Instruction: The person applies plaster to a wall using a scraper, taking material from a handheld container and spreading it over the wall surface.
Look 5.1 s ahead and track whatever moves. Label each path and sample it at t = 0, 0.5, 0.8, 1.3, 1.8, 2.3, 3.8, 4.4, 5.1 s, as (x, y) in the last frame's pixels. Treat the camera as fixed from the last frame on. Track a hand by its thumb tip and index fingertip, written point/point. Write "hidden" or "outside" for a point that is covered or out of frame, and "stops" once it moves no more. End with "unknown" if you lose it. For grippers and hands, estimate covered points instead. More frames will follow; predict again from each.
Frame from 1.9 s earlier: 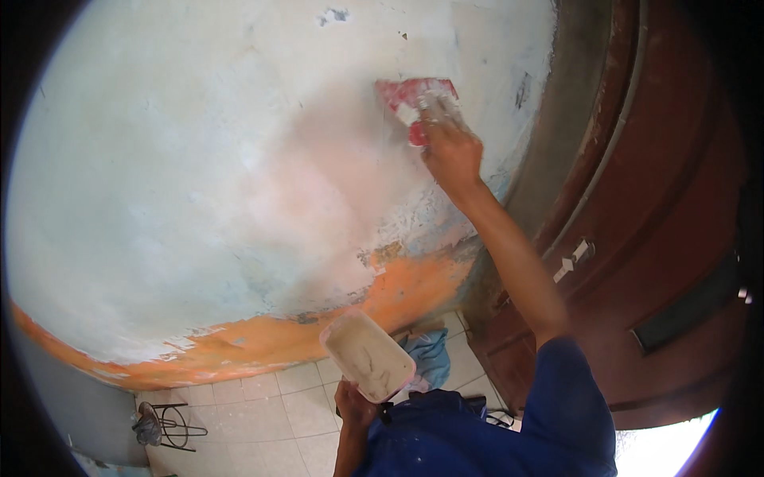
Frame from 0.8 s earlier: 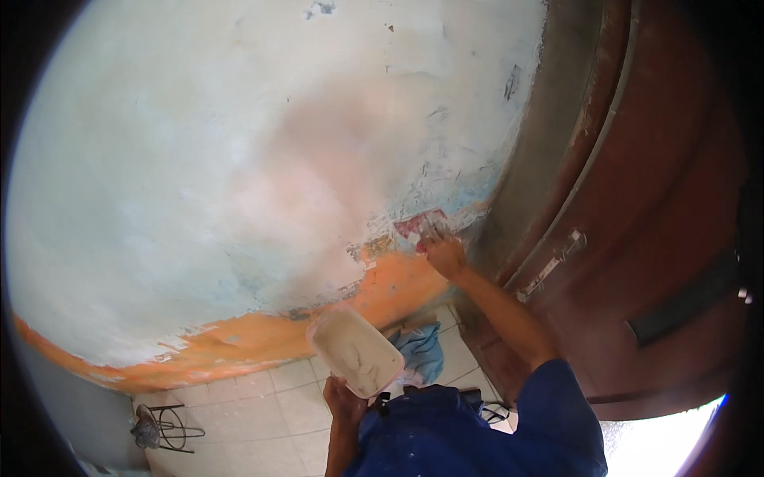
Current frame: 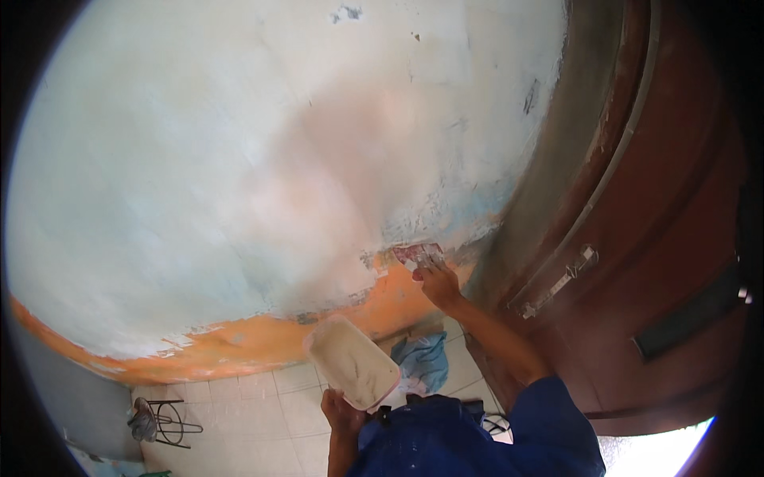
red plaster scraper: (419, 258) (415, 59) (408, 135) (383, 96) (410, 59) (446, 57) (454, 5) (421, 85) (430, 155)
pink plastic plaster tub: (352, 363) (347, 359) (348, 353) (352, 351) (348, 359) (346, 355) (338, 358) (337, 361) (334, 370)
left hand: (356, 392)/(351, 374) (329, 383)/(343, 370) (332, 379)/(341, 360) (351, 382)/(350, 363) (331, 385)/(343, 366) (335, 384)/(342, 366) (324, 387)/(333, 366) (328, 388)/(337, 371) (328, 393)/(331, 386)
right hand: (427, 272)/(420, 256) (424, 107)/(412, 75) (426, 169)/(411, 140) (403, 141)/(389, 112) (418, 95)/(407, 61) (447, 63)/(456, 62) (478, 43)/(462, 20) (462, 115)/(439, 94) (457, 183)/(447, 169)

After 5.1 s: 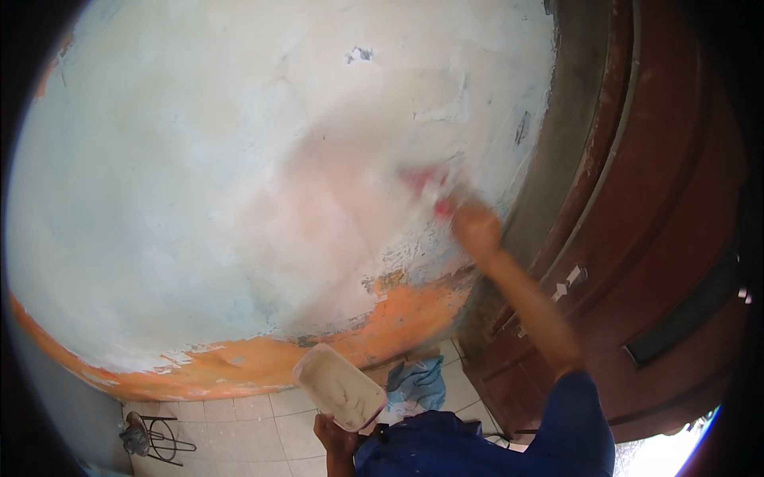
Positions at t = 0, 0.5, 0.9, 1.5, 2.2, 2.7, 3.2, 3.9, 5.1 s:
red plaster scraper: (434, 186) (414, 285) (504, 53) (514, 124) (534, 141) (475, 272) (508, 184) (515, 133) (491, 236)
pink plastic plaster tub: (340, 388) (344, 384) (346, 387) (347, 389) (356, 381) stops
left hand: (334, 410)/(338, 404) (332, 411)/(341, 393) (331, 413)/(342, 395) (339, 418)/(340, 399) (348, 409)/(351, 390) (341, 408)/(353, 389) (358, 411)/(348, 391) (342, 409)/(346, 392) (356, 414)/(348, 396)
right hand: (459, 211)/(451, 199) (430, 301)/(421, 287) (510, 100)/(508, 75) (521, 155)/(524, 139) (533, 165)/(535, 155) (478, 281)/(477, 272) (509, 208)/(512, 200) (516, 162)/(519, 152) (485, 259)/(486, 247)

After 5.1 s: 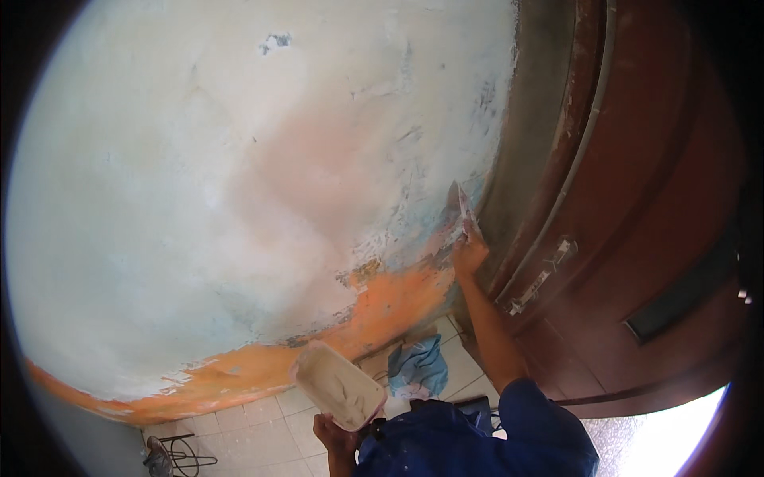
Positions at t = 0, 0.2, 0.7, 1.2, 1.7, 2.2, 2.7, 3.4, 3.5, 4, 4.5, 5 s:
red plaster scraper: (466, 212) (409, 233) (384, 261) (400, 210) (406, 213) (406, 255) (426, 6) (383, 169) (395, 74) (358, 231) (330, 28) (363, 205)
pink plastic plaster tub: (339, 385) (335, 390) (338, 385) (329, 391) (325, 394) (332, 387) (339, 388) (333, 394) stops
left hand: (348, 416)/(338, 397) (347, 420)/(336, 401) (352, 415)/(336, 401) (352, 415)/(334, 413) (343, 422)/(328, 413) (359, 414)/(333, 407) (361, 415)/(346, 409) (330, 420)/(336, 410) (326, 420)/(337, 409) (343, 420)/(334, 416) (340, 427)/(326, 411) (341, 423)/(330, 405)
right hand: (462, 237)/(462, 224) (399, 257)/(400, 245) (406, 264)/(404, 255) (424, 208)/(421, 199) (409, 238)/(403, 227) (426, 268)/(414, 256) (448, 28)/(447, 16) (399, 166)/(385, 155) (407, 70)/(403, 54) (374, 259)/(369, 250) (347, 25)/(342, 10) (389, 238)/(380, 228)

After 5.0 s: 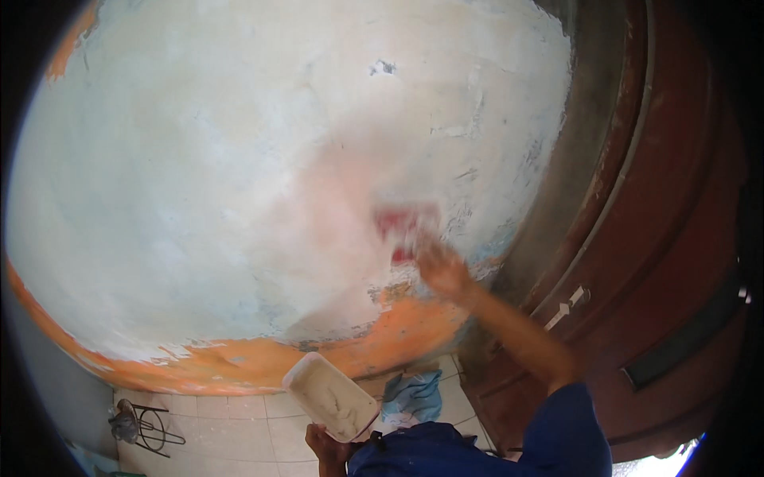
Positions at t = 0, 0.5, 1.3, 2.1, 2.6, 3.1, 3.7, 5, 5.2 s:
red plaster scraper: (407, 228) (412, 345) (411, 372) (404, 382) (403, 387) (406, 390) (445, 357) (443, 116) (428, 155)
pink plastic plaster tub: (332, 397) (369, 385) (373, 388) (378, 389) (379, 391) (383, 389) (384, 381) (395, 373) (396, 373)
left hand: (340, 427)/(332, 409) (355, 412)/(353, 385) (371, 425)/(348, 387) (386, 421)/(352, 392) (392, 423)/(352, 394) (388, 423)/(353, 390) (373, 415)/(364, 382) (370, 388)/(382, 375) (366, 388)/(381, 379)
right hand: (424, 262)/(419, 251) (428, 349)/(431, 342) (420, 381)/(424, 367) (417, 394)/(419, 377) (405, 398)/(409, 389) (409, 398)/(411, 390) (461, 366)/(451, 355) (460, 149)/(458, 118) (443, 192)/(436, 164)

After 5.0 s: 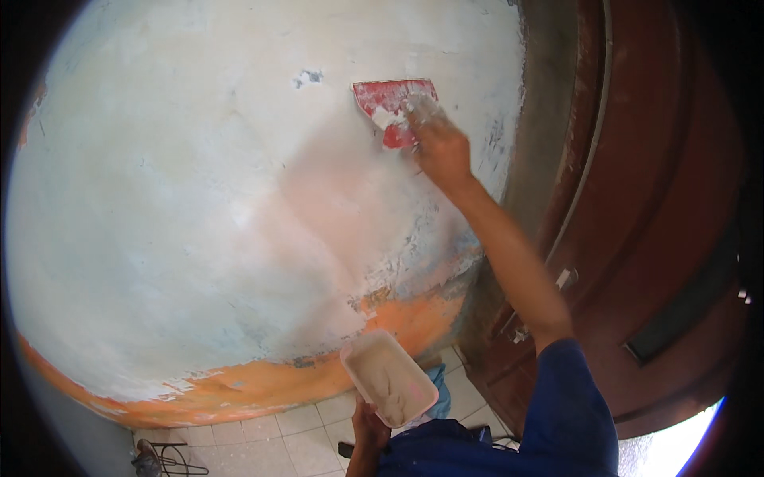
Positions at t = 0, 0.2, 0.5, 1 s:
red plaster scraper: (395, 109) (388, 152) (420, 118) (407, 184)
right hand: (419, 141)/(412, 109) (409, 188)/(397, 160) (450, 152)/(439, 122) (435, 205)/(420, 177)

